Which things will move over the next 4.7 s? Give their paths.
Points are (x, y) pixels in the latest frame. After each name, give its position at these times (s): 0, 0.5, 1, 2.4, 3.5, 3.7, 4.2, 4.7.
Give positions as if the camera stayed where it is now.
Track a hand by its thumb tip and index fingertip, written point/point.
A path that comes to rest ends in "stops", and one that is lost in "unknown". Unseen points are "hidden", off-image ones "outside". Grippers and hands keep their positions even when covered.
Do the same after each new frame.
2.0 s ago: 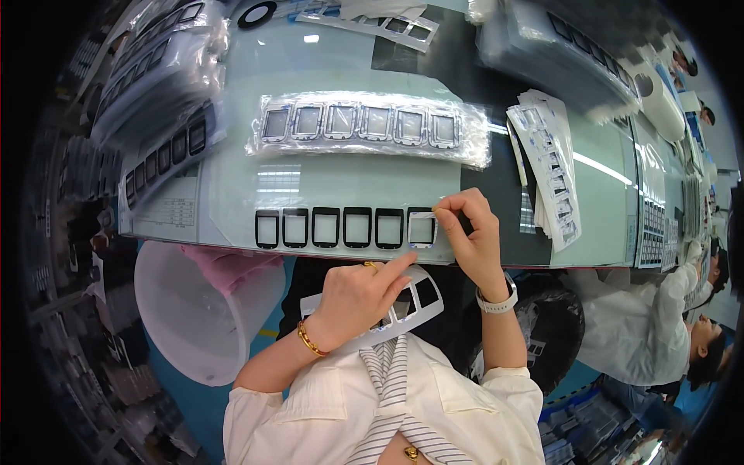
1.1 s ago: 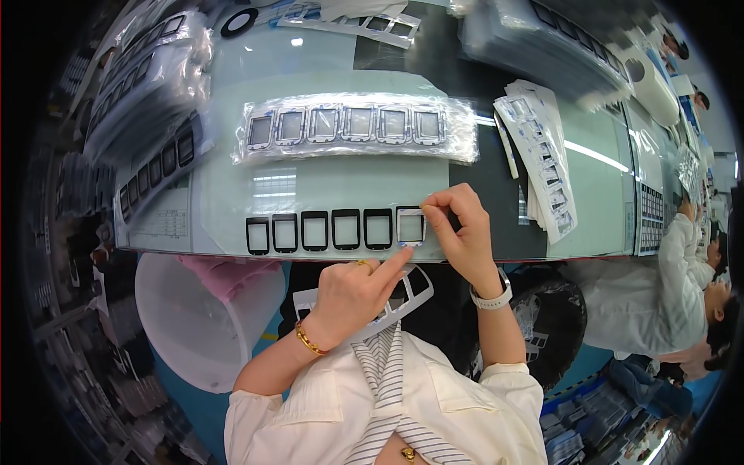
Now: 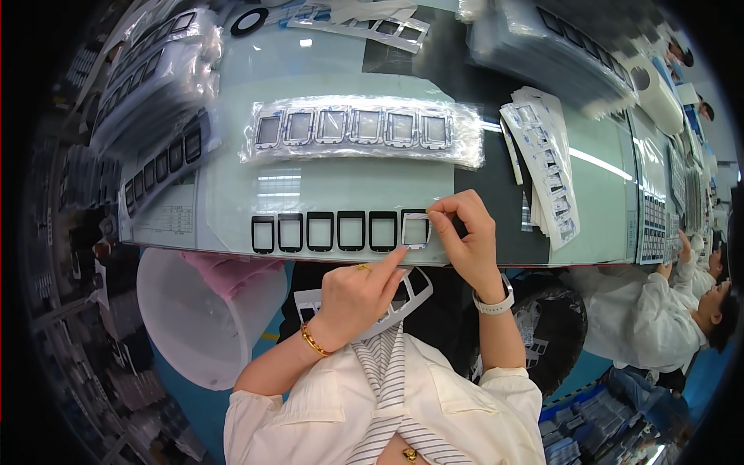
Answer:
white die-cut backing strip: (370, 308) (383, 306) (381, 307) (357, 311) (357, 297) stops
white adhesive frame sticker: (415, 231) (414, 231) (413, 230) (400, 233) stops
white adhesive frame sticker: hidden hidden hidden (375, 304) (384, 233) stops
left hand: (399, 274)/(404, 250) (417, 274)/(426, 251) (421, 273)/(426, 251) (367, 280)/(360, 279) (371, 270)/(375, 252) (369, 266)/(375, 250) stops
right hand: (433, 213)/(435, 210) (432, 216)/(435, 212) (431, 210)/(431, 204) (397, 296)/(398, 290) (402, 215)/(405, 212) stops

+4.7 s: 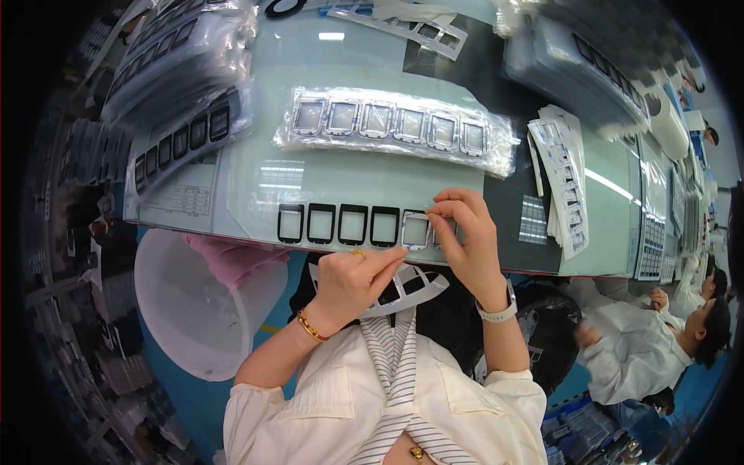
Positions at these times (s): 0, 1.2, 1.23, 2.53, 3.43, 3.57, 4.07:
white die-cut backing strip: (382, 292) (378, 312) (377, 312) (380, 289) (379, 291) (376, 298) (377, 299)
white adhesive frame sticker: hidden (399, 296) (398, 296) (384, 230) stops
left hand: (392, 260)/(402, 251) (384, 286)/(383, 274) (382, 285)/(380, 278) (371, 264)/(373, 251) (382, 264)/(392, 250) stops
right hand: (435, 218)/(435, 210) (420, 292)/(419, 281) (418, 290)/(417, 279) (409, 214)/(410, 211) (408, 218)/(408, 213) (406, 218)/(408, 213) (405, 212)/(410, 207)

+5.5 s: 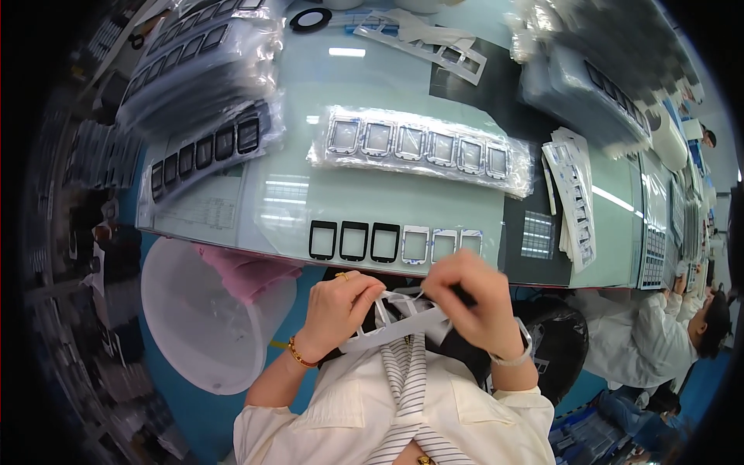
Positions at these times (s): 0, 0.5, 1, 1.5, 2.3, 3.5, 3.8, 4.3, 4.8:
white die-cut backing strip: (396, 321) (384, 300) (383, 301) (386, 300) (390, 302) (377, 325) (390, 318) (370, 316) (354, 298)
white adhesive frame sticker: (403, 301) (386, 245) stops
white adhesive frame sticker: hidden hidden hidden hidden hidden hidden (391, 313) (378, 307) (353, 243)
left hand: (379, 285)/(379, 284) (372, 283)/(376, 269) (370, 281)/(377, 268) (369, 279)/(382, 263) (385, 278)/(394, 264) (382, 305)/(375, 270) (372, 297)/(374, 288) (353, 284)/(354, 280) (344, 279)/(347, 268)
right hand: (431, 288)/(431, 285) (407, 231)/(407, 227) (407, 231)/(408, 228) (406, 234)/(406, 228) (407, 233)/(407, 228) (405, 308)/(380, 290) (417, 299)/(412, 291) (399, 314)/(397, 310) (377, 227)/(380, 225)

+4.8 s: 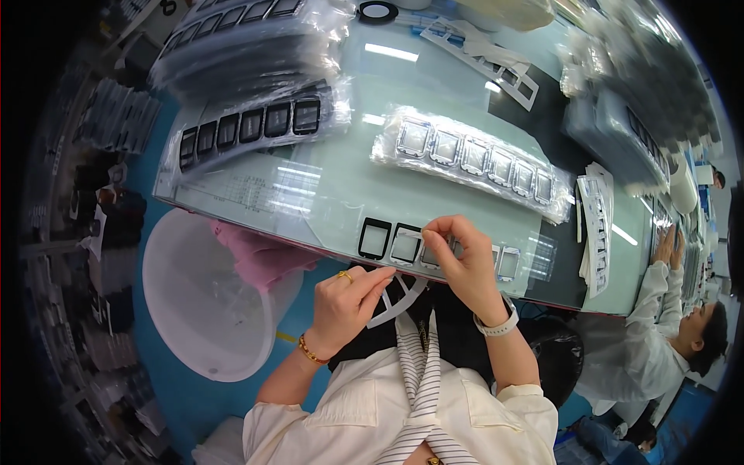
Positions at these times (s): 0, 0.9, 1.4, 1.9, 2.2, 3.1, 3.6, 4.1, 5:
white die-cut backing strip: (393, 300) (394, 296) (401, 296) (399, 300) (405, 299) (486, 326) (539, 361) (528, 421) hidden
white adhesive frame sticker: hidden hidden hidden hidden hidden (492, 319) (595, 308) (559, 371) (466, 255)
left hand: (385, 281)/(390, 270) (385, 277)/(394, 262) (394, 282)/(409, 268) (396, 280)/(410, 267) (398, 279)/(412, 268) (468, 321)/(476, 315) (506, 334)/(507, 338) (445, 393)/(456, 375) (405, 307)/(403, 304)
right hand: (427, 233)/(429, 231) (426, 236)/(428, 232) (425, 238)/(428, 233) (425, 231)/(430, 225) (426, 233)/(428, 224) (499, 322)/(504, 311) (544, 373)/(594, 334) (521, 388)/(557, 375) (472, 255)/(474, 252)

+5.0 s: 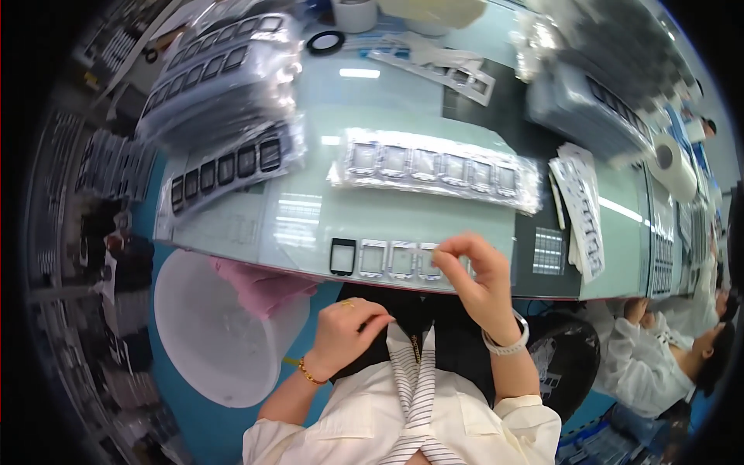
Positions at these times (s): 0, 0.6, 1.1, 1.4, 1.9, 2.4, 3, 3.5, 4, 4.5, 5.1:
white adhesive frame sticker: (431, 260) (346, 260) stops
left hand: (388, 319)/(385, 316) (342, 292)/(340, 283) (344, 292)/(342, 283) (347, 294)/(348, 284) (345, 293)/(346, 282) (345, 292)/(345, 281) (345, 291)/(346, 279) (342, 288)/(345, 278) (353, 289)/(357, 279) stops
right hand: (438, 260)/(439, 257) (368, 251)/(369, 248) (369, 250)/(371, 246) (370, 249)/(373, 246) (370, 249)/(372, 247) (371, 249)/(372, 246) (369, 250)/(371, 246) (367, 250)/(369, 247) (367, 245)/(370, 240) (365, 243)/(365, 236) (391, 257)/(358, 241)

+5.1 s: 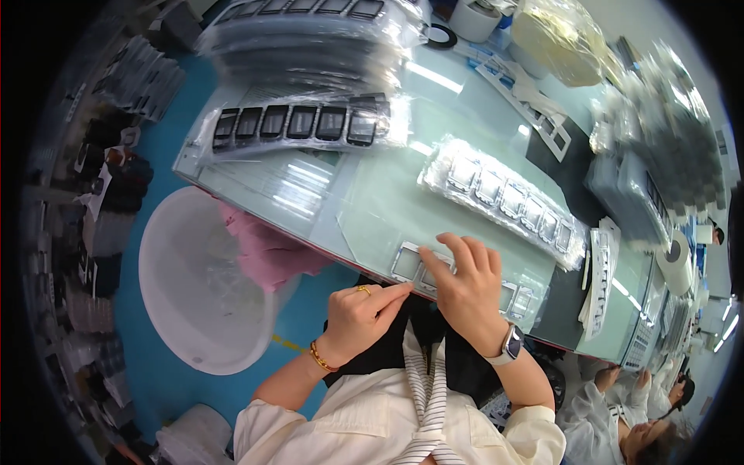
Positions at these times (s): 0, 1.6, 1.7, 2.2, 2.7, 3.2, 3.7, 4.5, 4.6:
clear film sheet with six screen lenses: (470, 284) (470, 284) (470, 284) (470, 284) (470, 284) (467, 286) (518, 209) (506, 202) (506, 202)
white adhesive frame sticker: (522, 302) (522, 302) (522, 302) (522, 302) (522, 302) (524, 304) (565, 246) (554, 234) (554, 234)
white adhesive frame sticker: (506, 296) (506, 296) (506, 296) (506, 296) (506, 296) (503, 299) (551, 234) (538, 222) (538, 222)
white adhesive frame sticker: hidden (487, 291) (487, 291) (487, 291) (487, 291) (485, 292) (534, 220) (517, 209) (517, 209)
white adhesive frame sticker: hidden (464, 282) (464, 282) (464, 282) (464, 282) (459, 282) (512, 202) (497, 196) (497, 196)
white adhesive frame sticker: (431, 273) (431, 273) (431, 273) (431, 273) (431, 273) (428, 270) (486, 185) (472, 183) (472, 183)
white adhesive frame sticker: (407, 262) (407, 262) (407, 262) (407, 262) (407, 262) (397, 260) (461, 170) (447, 170) (447, 170)
left hand: (396, 293)/(404, 285) (377, 257)/(384, 242) (377, 259)/(384, 244) (379, 262)/(392, 249) (394, 266)/(400, 234) (366, 266)/(362, 272) (418, 165)/(415, 174) (396, 159)/(384, 150) (365, 150)/(354, 120)
right hand: (447, 275)/(425, 251) (592, 307)/(600, 300) (590, 308)/(598, 302) (564, 305)/(562, 299) (491, 317)/(523, 279) (508, 315)/(536, 278) (575, 244)/(574, 249) (589, 251)/(588, 251) (568, 280)/(567, 280)

